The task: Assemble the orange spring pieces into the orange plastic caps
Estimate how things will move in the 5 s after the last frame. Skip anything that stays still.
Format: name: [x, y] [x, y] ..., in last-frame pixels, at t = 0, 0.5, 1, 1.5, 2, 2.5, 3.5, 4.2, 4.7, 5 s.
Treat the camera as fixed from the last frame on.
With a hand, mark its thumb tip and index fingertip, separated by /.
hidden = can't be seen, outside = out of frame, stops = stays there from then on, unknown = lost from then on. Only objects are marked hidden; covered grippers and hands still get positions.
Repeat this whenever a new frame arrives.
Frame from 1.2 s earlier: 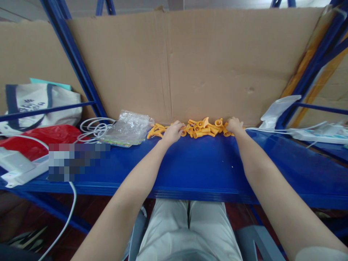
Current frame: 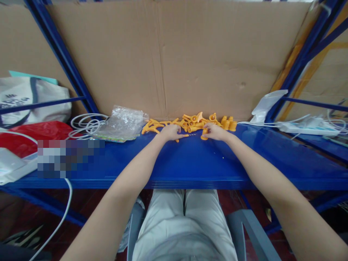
orange corkscrew piece with metal spiral: [183, 136] [185, 136] [185, 135] [185, 135] [188, 135] [186, 134] [186, 130] stops
orange plastic cap: [204, 135] [202, 133] [201, 134] [203, 132] [201, 133] [204, 131] [198, 130] stops
left hand: [184, 137]/[179, 135] [179, 138]/[180, 136] [179, 138]/[180, 135] [179, 137]/[180, 135] [182, 137]/[183, 134] [180, 136]/[181, 134] [181, 133]/[183, 127] stops
right hand: [202, 136]/[202, 131] [207, 132]/[202, 131] [206, 134]/[201, 131] [208, 133]/[204, 131] [204, 134]/[199, 131] [208, 133]/[202, 130] [199, 134]/[195, 124] [198, 124]/[202, 131] [197, 128]/[200, 129] [199, 122]/[200, 132]

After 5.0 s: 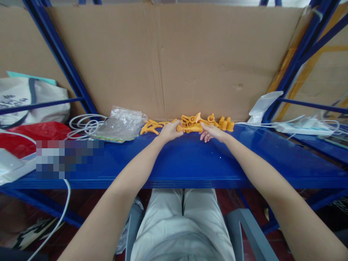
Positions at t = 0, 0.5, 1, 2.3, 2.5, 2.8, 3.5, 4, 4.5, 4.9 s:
orange corkscrew piece with metal spiral: [184, 128] [184, 127] [183, 129] [182, 129] [183, 130] [192, 119] [202, 116] hidden hidden hidden
orange plastic cap: [197, 128] [198, 128] [196, 129] [195, 129] [195, 131] [204, 121] [210, 122] hidden hidden hidden
left hand: [181, 132]/[181, 126] [182, 131]/[182, 125] [182, 131]/[182, 125] [181, 132]/[181, 126] [182, 132]/[180, 124] [163, 126]/[161, 120] [159, 131]/[160, 127] [163, 128]/[162, 126] [161, 136]/[163, 133] [163, 136]/[165, 133]
right hand: [197, 122]/[198, 132] [198, 119]/[198, 134] [196, 124]/[199, 134] [193, 133]/[193, 127] [196, 133]/[193, 129] [203, 124]/[201, 119] [202, 125]/[204, 123] [207, 124]/[209, 121] [203, 126]/[203, 121] [202, 126]/[202, 120]

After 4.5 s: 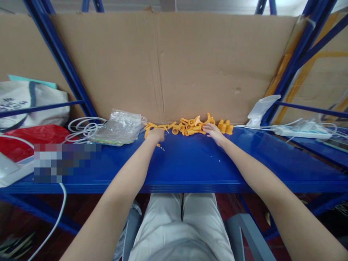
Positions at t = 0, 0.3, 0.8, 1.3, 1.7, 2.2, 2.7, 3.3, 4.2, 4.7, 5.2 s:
orange corkscrew piece with metal spiral: [158, 145] [159, 147] [163, 146] [171, 144] [172, 144] [173, 142] [180, 141] [184, 137] [183, 133] stops
orange plastic cap: hidden hidden hidden hidden [223, 128] [221, 128] [204, 134] [196, 136] [196, 130] stops
left hand: [160, 139]/[162, 135] [162, 139]/[164, 136] [161, 143]/[164, 139] [166, 138]/[167, 136] [175, 146]/[169, 146] [173, 145]/[166, 146] [175, 144]/[175, 143] [179, 139]/[181, 137] [180, 137]/[181, 130] stops
right hand: [202, 129]/[202, 124] [202, 129]/[202, 123] [227, 122]/[225, 119] [224, 133]/[223, 123] [223, 130]/[222, 124] [219, 130]/[220, 128] [203, 138]/[201, 134] [195, 137]/[189, 134] [197, 134]/[197, 128] [196, 127]/[196, 132] [194, 132]/[195, 131]

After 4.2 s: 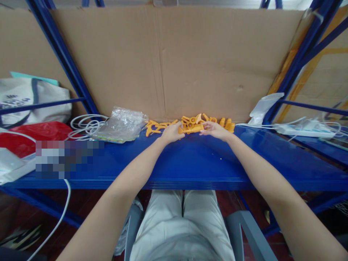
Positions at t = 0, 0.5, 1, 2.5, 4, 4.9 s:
orange corkscrew piece with metal spiral: [185, 130] [183, 129] [183, 129] [183, 129] [202, 116] hidden
left hand: [182, 134]/[182, 128] [181, 133]/[181, 127] [180, 133]/[180, 127] [181, 133]/[181, 127] [165, 134]/[169, 134] [173, 136]/[178, 137]
right hand: [198, 132]/[199, 126] [197, 125]/[197, 130] [196, 130]/[196, 129] [195, 131]/[196, 131] [207, 127]/[202, 122] [208, 125]/[206, 127]

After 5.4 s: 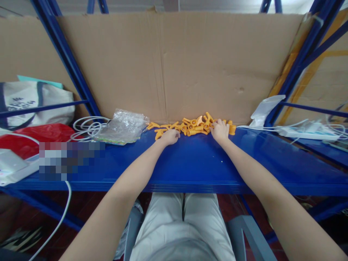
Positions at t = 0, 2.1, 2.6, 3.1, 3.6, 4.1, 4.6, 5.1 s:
orange corkscrew piece with metal spiral: [162, 133] [181, 139] [183, 140] [186, 134] [186, 132] stops
orange plastic cap: hidden [225, 131] [200, 138] [197, 133] stops
left hand: [175, 138]/[179, 139] [177, 140]/[179, 139] [178, 140]/[180, 141] [181, 135]/[184, 135] [182, 133]/[184, 133] stops
right hand: [211, 126]/[211, 126] [222, 135]/[224, 130] [202, 140]/[197, 138] [197, 136]/[192, 132] [196, 135]/[197, 129] [197, 125]/[201, 135] [197, 128]/[200, 133] [199, 124]/[200, 136]

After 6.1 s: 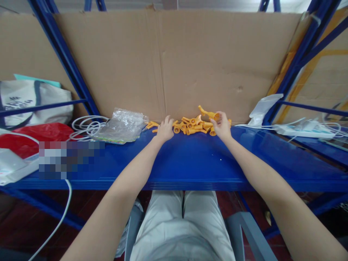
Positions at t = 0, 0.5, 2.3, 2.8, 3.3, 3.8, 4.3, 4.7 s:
orange plastic cap: [216, 117] [211, 122] hidden hidden hidden hidden hidden hidden
orange corkscrew piece with metal spiral: [156, 130] [158, 133] [176, 136] stops
orange plastic cap: hidden hidden hidden [224, 122] [225, 120] [217, 115] [195, 133] [195, 136]
left hand: [171, 130]/[175, 120] [166, 137]/[168, 135] [174, 137]/[177, 138] stops
right hand: [210, 119]/[212, 112] [209, 127]/[207, 122] unknown

